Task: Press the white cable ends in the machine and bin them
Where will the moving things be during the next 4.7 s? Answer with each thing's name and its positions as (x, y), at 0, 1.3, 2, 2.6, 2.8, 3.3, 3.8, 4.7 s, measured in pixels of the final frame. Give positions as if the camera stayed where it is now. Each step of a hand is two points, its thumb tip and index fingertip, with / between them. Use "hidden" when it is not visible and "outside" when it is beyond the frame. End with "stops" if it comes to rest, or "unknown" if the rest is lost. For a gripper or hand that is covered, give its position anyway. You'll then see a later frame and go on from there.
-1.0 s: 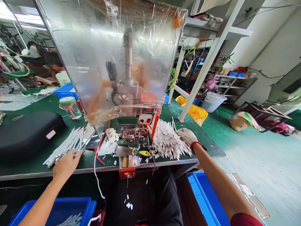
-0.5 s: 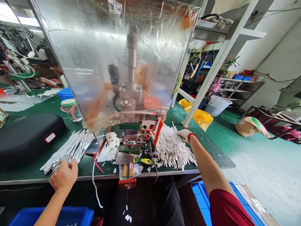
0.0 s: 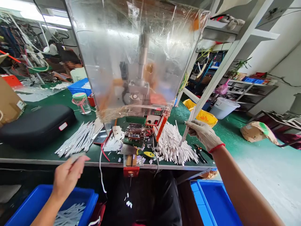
pair of white cables: (187, 127) (139, 153) (133, 155) (133, 156) (133, 156) (133, 157) (133, 155) (102, 144)
left hand: (91, 161)/(94, 165) (139, 177)/(140, 182) (134, 169)/(136, 183) (134, 169)/(137, 182) (135, 167)/(140, 180) (135, 165)/(141, 180) (134, 165)/(141, 180) unknown
right hand: (186, 124)/(188, 127) (136, 151)/(138, 158) (132, 147)/(132, 153) (132, 147)/(133, 151) (132, 145)/(132, 148) (133, 139)/(132, 143) (132, 139)/(132, 143) (185, 138)/(184, 146)

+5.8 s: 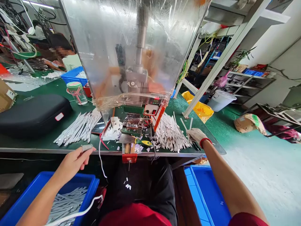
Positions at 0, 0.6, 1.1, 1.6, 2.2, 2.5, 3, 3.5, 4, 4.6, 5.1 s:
pair of white cables: (188, 129) (149, 147) (140, 139) (133, 142) (130, 141) (129, 142) (130, 144) (130, 144) (130, 147) (83, 163) (86, 128)
left hand: (92, 150)/(94, 150) (143, 160)/(146, 162) (136, 161)/(139, 164) (133, 161)/(136, 166) (131, 155)/(135, 165) (131, 155)/(135, 165) (132, 152)/(137, 165) (131, 152)/(137, 165) (131, 161)/(135, 172) (75, 186)/(77, 202) (90, 133)/(84, 138)
right hand: (185, 131)/(189, 134) (148, 141)/(146, 143) (135, 144)/(136, 148) (131, 141)/(132, 146) (128, 137)/(128, 142) (128, 137)/(129, 141) (129, 128)/(128, 131) (128, 129)/(128, 132) (129, 131)/(128, 135) (167, 141)/(165, 143) (181, 132)/(183, 132)

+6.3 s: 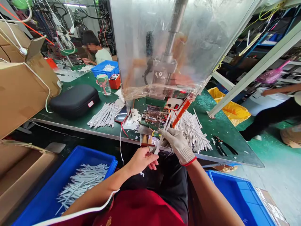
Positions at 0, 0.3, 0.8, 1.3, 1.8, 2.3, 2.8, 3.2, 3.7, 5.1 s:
pair of white cables: (163, 134) (160, 131) (154, 134) (151, 133) (150, 134) (150, 135) (151, 136) (150, 144) (150, 168) (159, 148)
left hand: (159, 155)/(158, 157) (156, 151)/(158, 153) (154, 151)/(156, 156) (153, 146)/(155, 157) (154, 146)/(156, 156) (153, 143)/(157, 156) (154, 143)/(158, 156) (152, 158)/(151, 169) (140, 181)/(136, 201) (152, 165)/(148, 178)
right hand: (160, 129)/(162, 137) (156, 130)/(156, 135) (153, 132)/(152, 137) (149, 129)/(149, 134) (149, 128)/(149, 133) (151, 122)/(148, 126) (151, 122)/(148, 126) (154, 126)/(151, 130) unknown

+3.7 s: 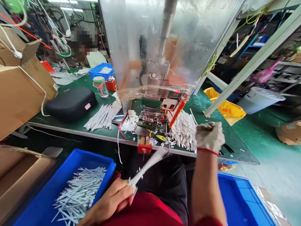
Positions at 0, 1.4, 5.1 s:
pair of white cables: (147, 166) (157, 147) hidden
left hand: (137, 179)/(133, 198) (149, 163)/(146, 176) (147, 160)/(146, 164)

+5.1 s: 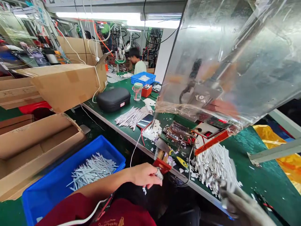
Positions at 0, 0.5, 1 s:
pair of white cables: hidden (182, 166) (174, 166)
left hand: (164, 183)/(160, 187) (167, 179)/(160, 183) (166, 189)/(160, 194)

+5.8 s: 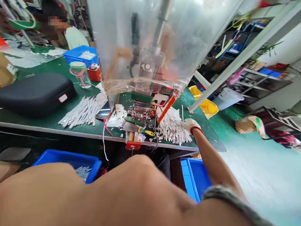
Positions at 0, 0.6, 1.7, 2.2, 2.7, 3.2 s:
pair of white cables: hidden (190, 121) (150, 134) (140, 129) (140, 130) (139, 131)

